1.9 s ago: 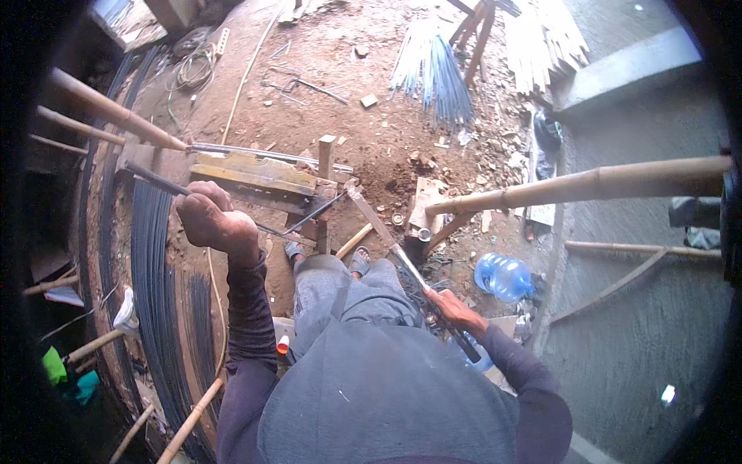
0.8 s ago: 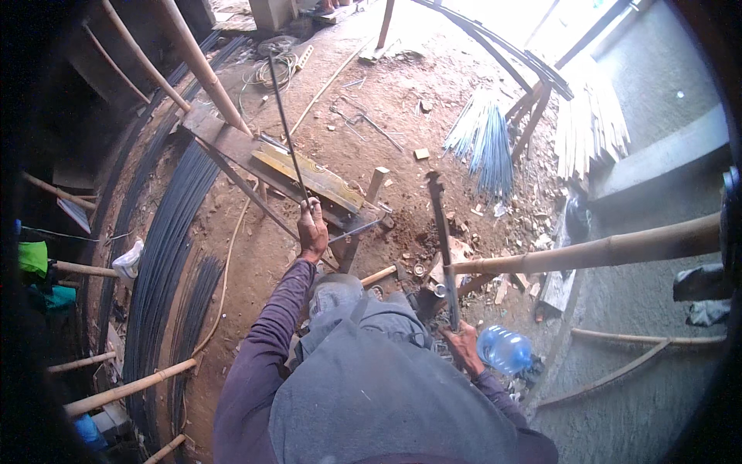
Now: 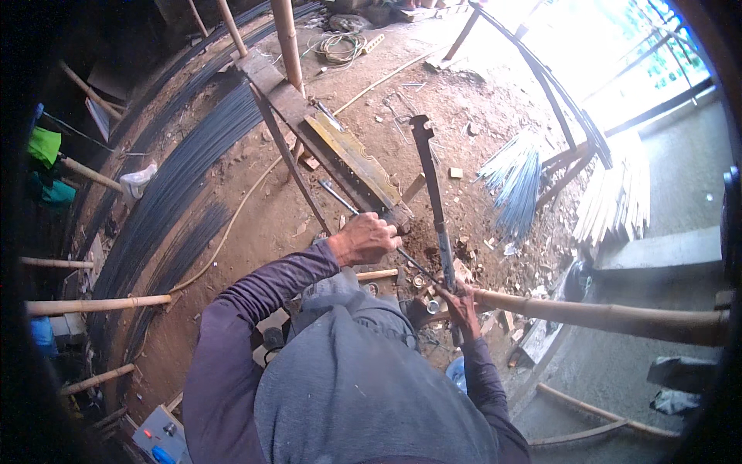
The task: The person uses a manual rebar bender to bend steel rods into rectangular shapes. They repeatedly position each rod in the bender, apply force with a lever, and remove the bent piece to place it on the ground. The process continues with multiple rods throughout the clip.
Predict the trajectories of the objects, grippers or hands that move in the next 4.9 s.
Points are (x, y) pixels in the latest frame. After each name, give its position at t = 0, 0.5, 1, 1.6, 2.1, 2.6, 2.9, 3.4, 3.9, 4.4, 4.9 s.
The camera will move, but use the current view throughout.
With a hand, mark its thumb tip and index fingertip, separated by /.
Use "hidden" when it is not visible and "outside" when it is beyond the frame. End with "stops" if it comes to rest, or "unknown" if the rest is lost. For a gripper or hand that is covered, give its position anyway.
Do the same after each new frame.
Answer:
metal rebar bending lever: (441, 230) (450, 215) (443, 216) (441, 217) (438, 216) (441, 216) (440, 217) (441, 224) (455, 235) (453, 231) (460, 212)
bent steel rod: (377, 230) (373, 191) (372, 188) (369, 190) (370, 192) (370, 188) (370, 188) (371, 197) (376, 204) (379, 215) (377, 210)
left hand: (385, 247)/(386, 244) (334, 178)/(330, 176) (326, 186)/(326, 192) (320, 188)/(323, 192) (323, 194)/(325, 197) (322, 190)/(326, 192) (323, 192)/(327, 195) (329, 197)/(330, 202) (343, 183)/(338, 197) stops
right hand: (438, 289)/(440, 283) (445, 270)/(447, 275) (436, 256)/(438, 262) (434, 256)/(433, 260) (433, 253)/(435, 261) (434, 252)/(435, 262) (434, 254)/(437, 262) (434, 261)/(436, 267) (450, 269)/(459, 268) (472, 246)/(477, 245) (482, 200)/(484, 199)

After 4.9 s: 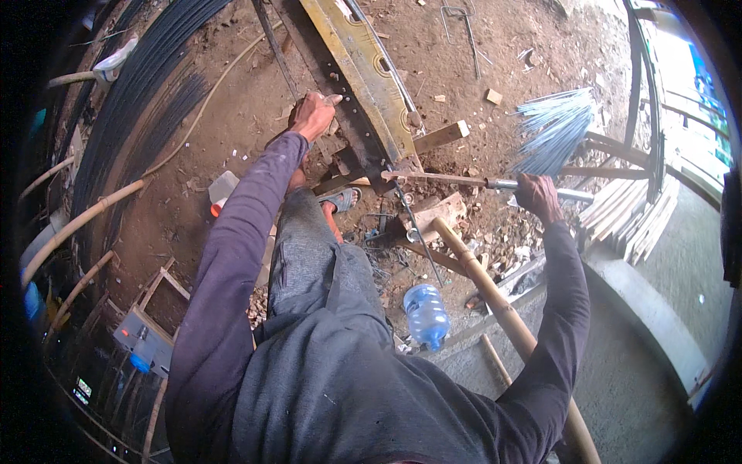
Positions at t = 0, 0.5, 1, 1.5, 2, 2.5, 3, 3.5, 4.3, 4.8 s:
metal rebar bending lever: (487, 183) (493, 169) (482, 188) (472, 202) (412, 244) (370, 249) (380, 239) (348, 240) (320, 245) (366, 292)
bent steel rod: (377, 145) (374, 142) (371, 142) (366, 138) (366, 136) (373, 133) (380, 126) (372, 132) (371, 133) (381, 132)
left hand: (339, 95)/(324, 109) (339, 98)/(326, 109) (339, 95)/(322, 111) (336, 89)/(319, 104) (342, 93)/(324, 111) (335, 92)/(320, 100) (273, 139)/(267, 126) (306, 115)/(306, 120) (300, 113)/(304, 115) (295, 149)/(286, 165)
right hand: (520, 185)/(523, 185) (523, 165)/(524, 164) (520, 198)/(528, 198) (522, 223)/(522, 218) (420, 288)/(429, 290) (356, 296)/(362, 300) (343, 288)/(347, 293) (294, 257)/(299, 250) (290, 241)/(280, 237) (336, 294)/(324, 297)

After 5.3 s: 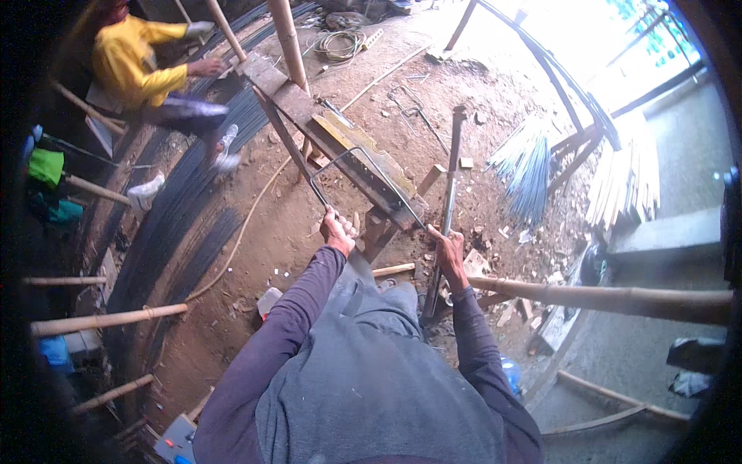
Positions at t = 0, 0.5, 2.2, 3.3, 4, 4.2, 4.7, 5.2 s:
metal rebar bending lever: (449, 209) (434, 184) (483, 208) (475, 211) (470, 226) (468, 255) (423, 299) (415, 296)
bent steel rod: (357, 148) (351, 159) (366, 191) (362, 191) (358, 184) (360, 185) (364, 178) (372, 178)
left hand: (325, 206)/(334, 215) (331, 212)/(342, 219) (349, 174)/(343, 186) (344, 173)/(337, 184) (340, 167)/(330, 183) (344, 168)/(337, 180) (350, 164)/(339, 181) (351, 165)/(344, 179)
right hand: (430, 228)/(432, 237) (426, 223)/(432, 225) (506, 195)/(505, 193) (496, 200)/(496, 197) (503, 222)/(504, 221) (503, 258)/(502, 255) (432, 329)/(438, 330) (416, 332)/(421, 334)

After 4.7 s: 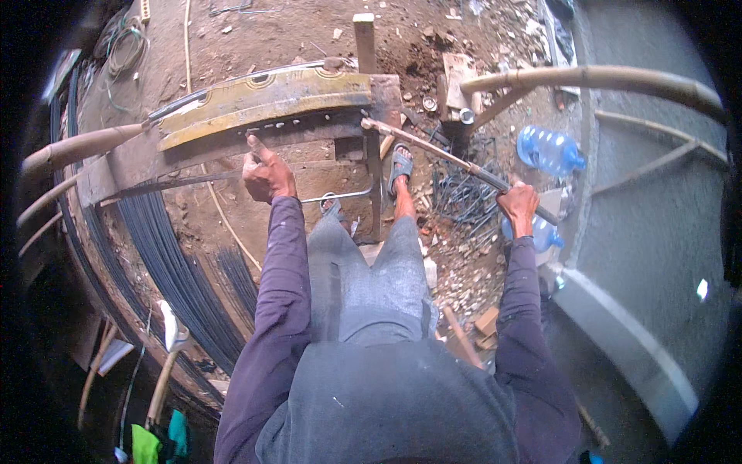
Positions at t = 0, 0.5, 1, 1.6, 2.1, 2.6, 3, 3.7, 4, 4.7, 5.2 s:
metal rebar bending lever: (467, 167) (461, 175) (460, 173) (471, 167) (481, 137) (468, 121) (470, 114) (472, 105) (466, 119) (362, 211) (332, 226)
bent steel rod: (284, 123) (291, 114) (292, 124) (293, 127) (370, 163) (371, 163) (385, 163) (319, 161) (324, 154) (323, 170) (319, 172)
left hand: (252, 135)/(265, 157) (254, 133)/(266, 149) (371, 194)/(357, 181) (249, 143)/(256, 149) (297, 203)/(326, 209) (322, 213)/(326, 205) (326, 213)/(354, 216) (277, 218)/(296, 213) (282, 213)/(284, 222) (276, 221)/(297, 226) (267, 232)/(283, 229)
right hand: (504, 192)/(508, 188) (494, 212)/(499, 208) (495, 209)/(502, 204) (493, 220)/(505, 225) (501, 191)/(512, 193) (506, 163)/(521, 164) (512, 160)/(524, 160) (512, 151)/(519, 152) (508, 158)/(517, 155) (421, 172)/(396, 164) (386, 173)/(362, 165)

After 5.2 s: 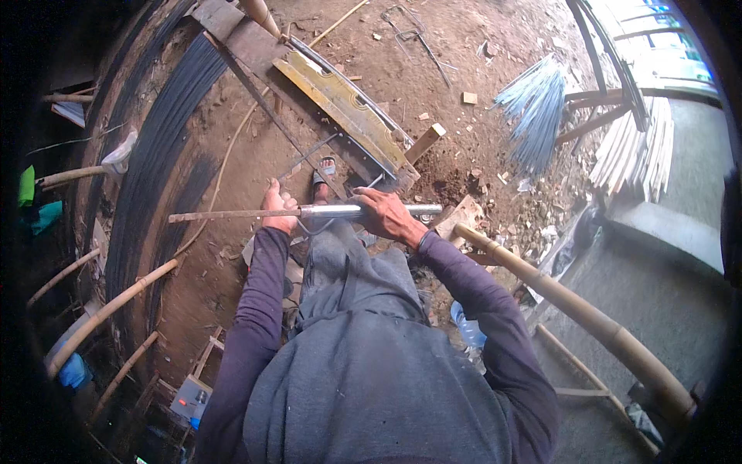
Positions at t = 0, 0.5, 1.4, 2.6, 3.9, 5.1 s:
metal rebar bending lever: (307, 211) (322, 202) (466, 214) (474, 166) (396, 265) (330, 331)
bent steel rod: (330, 180) (336, 184) (346, 178) (336, 185) (327, 172) (356, 163)
left hand: (267, 176)/(277, 185) (282, 191)/(290, 200) (348, 156)/(310, 144) (357, 150)/(312, 140) (359, 143)/(313, 128) (333, 152)/(334, 150)
right hand: (362, 216)/(355, 199) (365, 220)/(367, 207) (499, 229)/(502, 226) (507, 154)/(509, 153) (402, 298)/(406, 299) (307, 337)/(306, 340)

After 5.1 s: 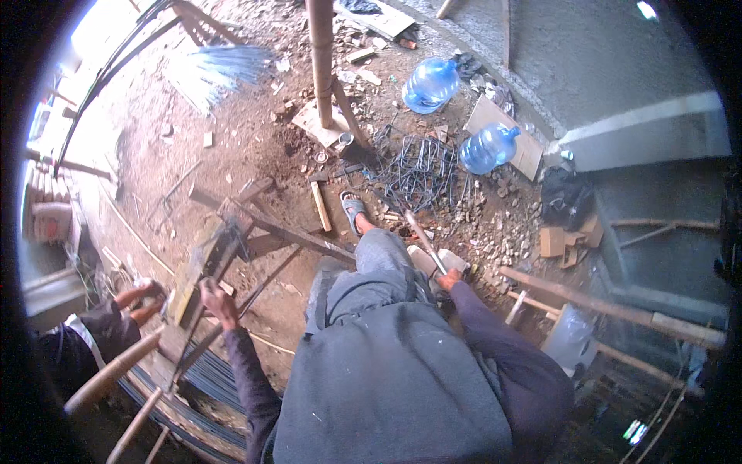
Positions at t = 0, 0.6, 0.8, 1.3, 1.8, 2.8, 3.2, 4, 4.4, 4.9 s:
metal rebar bending lever: (431, 253) (408, 252) (408, 228) (406, 160) (344, 128) (227, 80) (239, 91) (237, 81) (234, 86) (232, 90)
left hand: (215, 279)/(215, 277) (355, 169)/(346, 155) (322, 204)/(314, 200) (300, 242)/(302, 246) (260, 173)/(263, 179) (181, 125)/(181, 134) (200, 109)/(193, 119) (201, 105)/(199, 113) stops
right hand: (438, 278)/(444, 278) (428, 284)/(434, 285) (427, 260)/(431, 260) (421, 173)/(429, 169) (346, 134)/(355, 137) (223, 87)/(227, 89) (232, 97)/(234, 100) (226, 87)/(228, 88) (225, 92)/(227, 93) (224, 95)/(227, 97)

